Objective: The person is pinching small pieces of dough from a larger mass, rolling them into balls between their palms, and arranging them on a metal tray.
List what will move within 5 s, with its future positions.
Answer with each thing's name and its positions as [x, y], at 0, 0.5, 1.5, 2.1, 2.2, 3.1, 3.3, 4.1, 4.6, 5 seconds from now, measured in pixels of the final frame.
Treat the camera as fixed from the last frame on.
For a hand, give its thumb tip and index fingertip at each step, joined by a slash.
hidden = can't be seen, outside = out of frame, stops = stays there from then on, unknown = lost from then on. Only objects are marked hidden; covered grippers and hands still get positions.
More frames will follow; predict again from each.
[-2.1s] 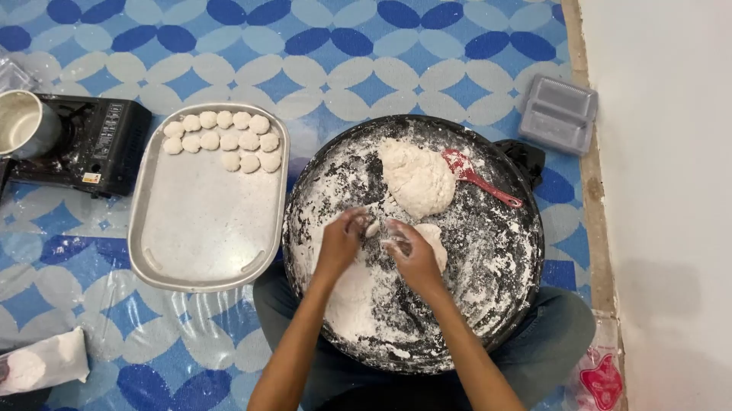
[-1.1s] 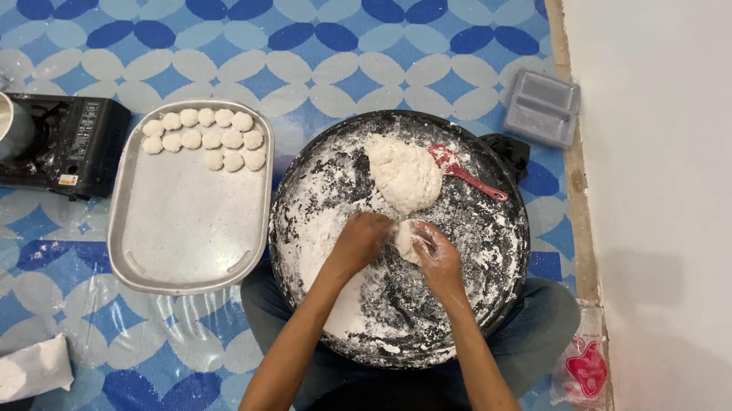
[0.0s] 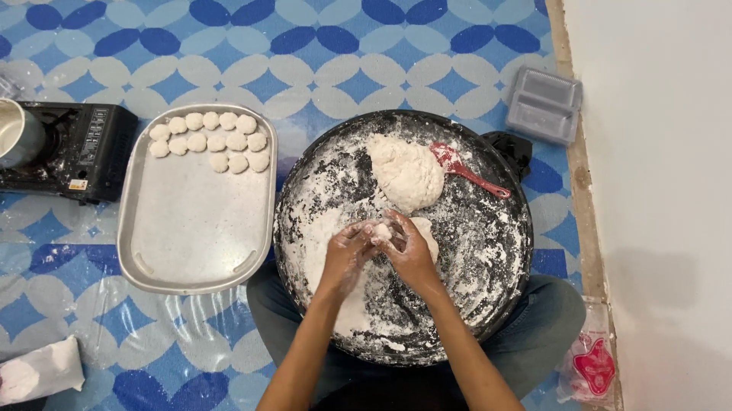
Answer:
left hand: [366, 229]/[370, 223] [374, 237]/[370, 224] [347, 228]/[359, 227] [361, 239]/[364, 227] [359, 232]/[362, 223] [368, 245]/[363, 217] [363, 245]/[354, 221] [354, 239]/[350, 218] [361, 244]/[361, 226] [364, 244]/[355, 220]
right hand: [376, 241]/[390, 212] [380, 234]/[392, 203] [359, 246]/[378, 205] [370, 228]/[387, 198] [373, 233]/[388, 207] [370, 229]/[384, 206] [385, 233]/[376, 235] [364, 250]/[386, 206] [377, 247]/[395, 216] [374, 231]/[385, 204]

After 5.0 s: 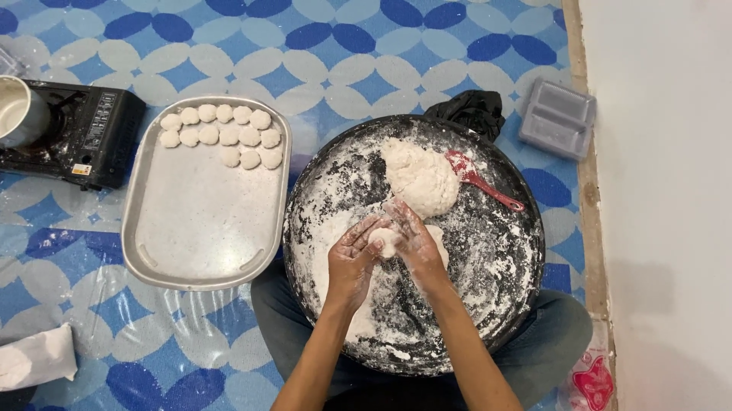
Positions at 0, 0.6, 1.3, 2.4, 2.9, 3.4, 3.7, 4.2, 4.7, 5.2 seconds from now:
small dough ball: [383, 242] [314, 211] [242, 178] [216, 163] [221, 159] stops
left hand: [381, 243]/[372, 218] [366, 249]/[369, 231] [237, 184]/[228, 176] [213, 173]/[195, 149] [309, 262]/[320, 207] [421, 337]/[406, 263] [434, 350]/[420, 267] [448, 335]/[423, 258] [415, 329]/[373, 252] [420, 316]/[379, 249]
right hand: [394, 230]/[402, 205] [383, 232]/[383, 220] [249, 174]/[248, 163] [287, 250]/[277, 234] [356, 240]/[359, 217] [426, 270]/[414, 259] [421, 260]/[424, 258] [415, 241]/[411, 259] [385, 233]/[391, 237] [405, 231]/[398, 233]

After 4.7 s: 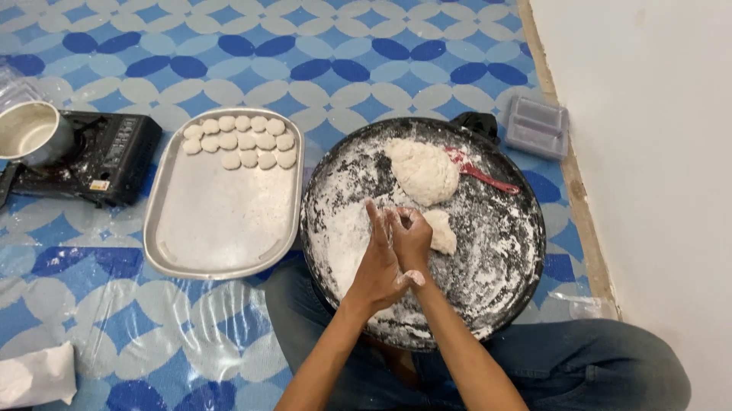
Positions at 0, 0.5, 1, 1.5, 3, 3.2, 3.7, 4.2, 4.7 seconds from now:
left hand: [422, 279]/[379, 211] [426, 274]/[384, 211] [437, 286]/[383, 223] [391, 221]/[361, 188] [400, 188]/[374, 180] [397, 193]/[374, 182] [409, 228]/[381, 187] [420, 206]/[389, 175] [413, 211]/[409, 195]
right hand: [388, 212]/[393, 218] [407, 213]/[399, 217] [403, 218]/[398, 216] [400, 225]/[398, 216] [409, 208]/[400, 209] [400, 219]/[397, 215] [400, 234]/[399, 223] [410, 213]/[402, 215] [414, 201]/[413, 204]

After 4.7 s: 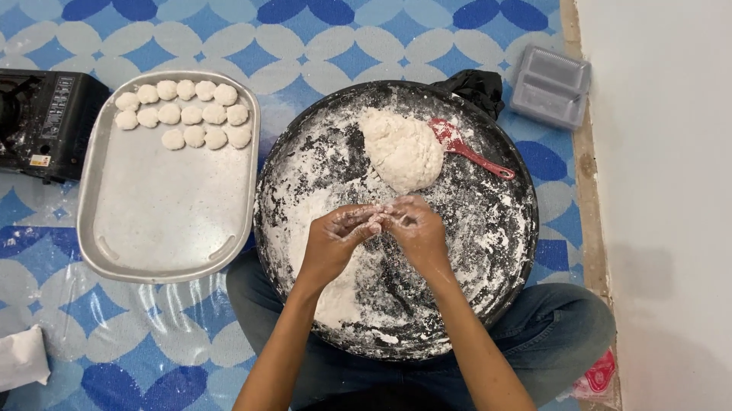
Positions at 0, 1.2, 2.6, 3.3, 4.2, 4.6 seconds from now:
left hand: [382, 232]/[378, 210] [374, 224]/[371, 209] [377, 214]/[375, 207] [371, 207]/[379, 199] [359, 210]/[351, 189] [366, 201]/[371, 193]
right hand: [386, 214]/[386, 215] [384, 218]/[390, 190] [411, 222]/[405, 207] [414, 218]/[408, 201] [394, 230]/[385, 214] [402, 220]/[391, 202]

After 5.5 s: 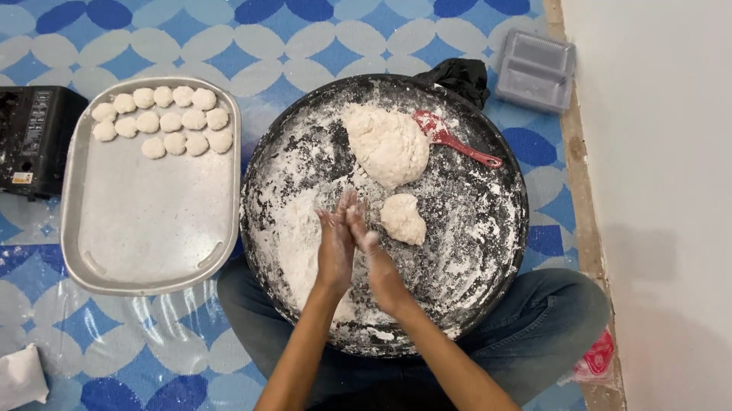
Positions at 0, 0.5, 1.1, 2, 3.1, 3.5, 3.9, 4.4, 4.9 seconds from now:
left hand: [317, 211]/[343, 186] [377, 238]/[368, 220] [379, 209]/[384, 209] [367, 210]/[377, 210] [376, 219]/[372, 216] [369, 207]/[374, 204] [360, 204]/[369, 204] [357, 204]/[364, 202] [360, 209]/[368, 211]
right hand: [373, 226]/[355, 207] [445, 197]/[403, 174] [464, 217]/[427, 180] [391, 241]/[397, 189] [419, 228]/[421, 205] [413, 255]/[422, 208] [411, 251]/[423, 217] [410, 275]/[416, 213] [419, 261]/[419, 216]

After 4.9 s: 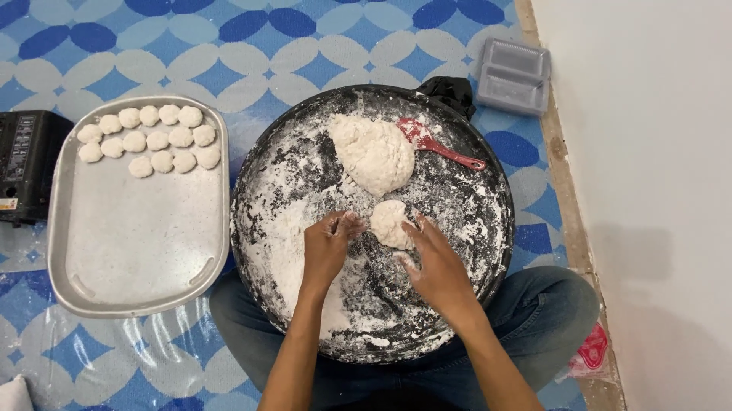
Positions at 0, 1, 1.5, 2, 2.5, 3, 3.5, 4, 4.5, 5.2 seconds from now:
left hand: [348, 216]/[356, 218] [365, 223]/[369, 219] [367, 245]/[375, 213] [369, 245]/[366, 215] [308, 210]/[345, 206] [358, 249]/[362, 237] [359, 263]/[361, 244] [372, 224]/[363, 215] [345, 225]/[338, 217] [344, 217]/[347, 217]
right hand: [409, 265]/[406, 219] [371, 208]/[366, 191] [352, 226]/[360, 201] [359, 233]/[362, 209] [345, 277]/[346, 226] [435, 200]/[392, 194] [432, 217]/[387, 205] [454, 236]/[426, 198] [420, 234]/[404, 212] [386, 231]/[382, 210]

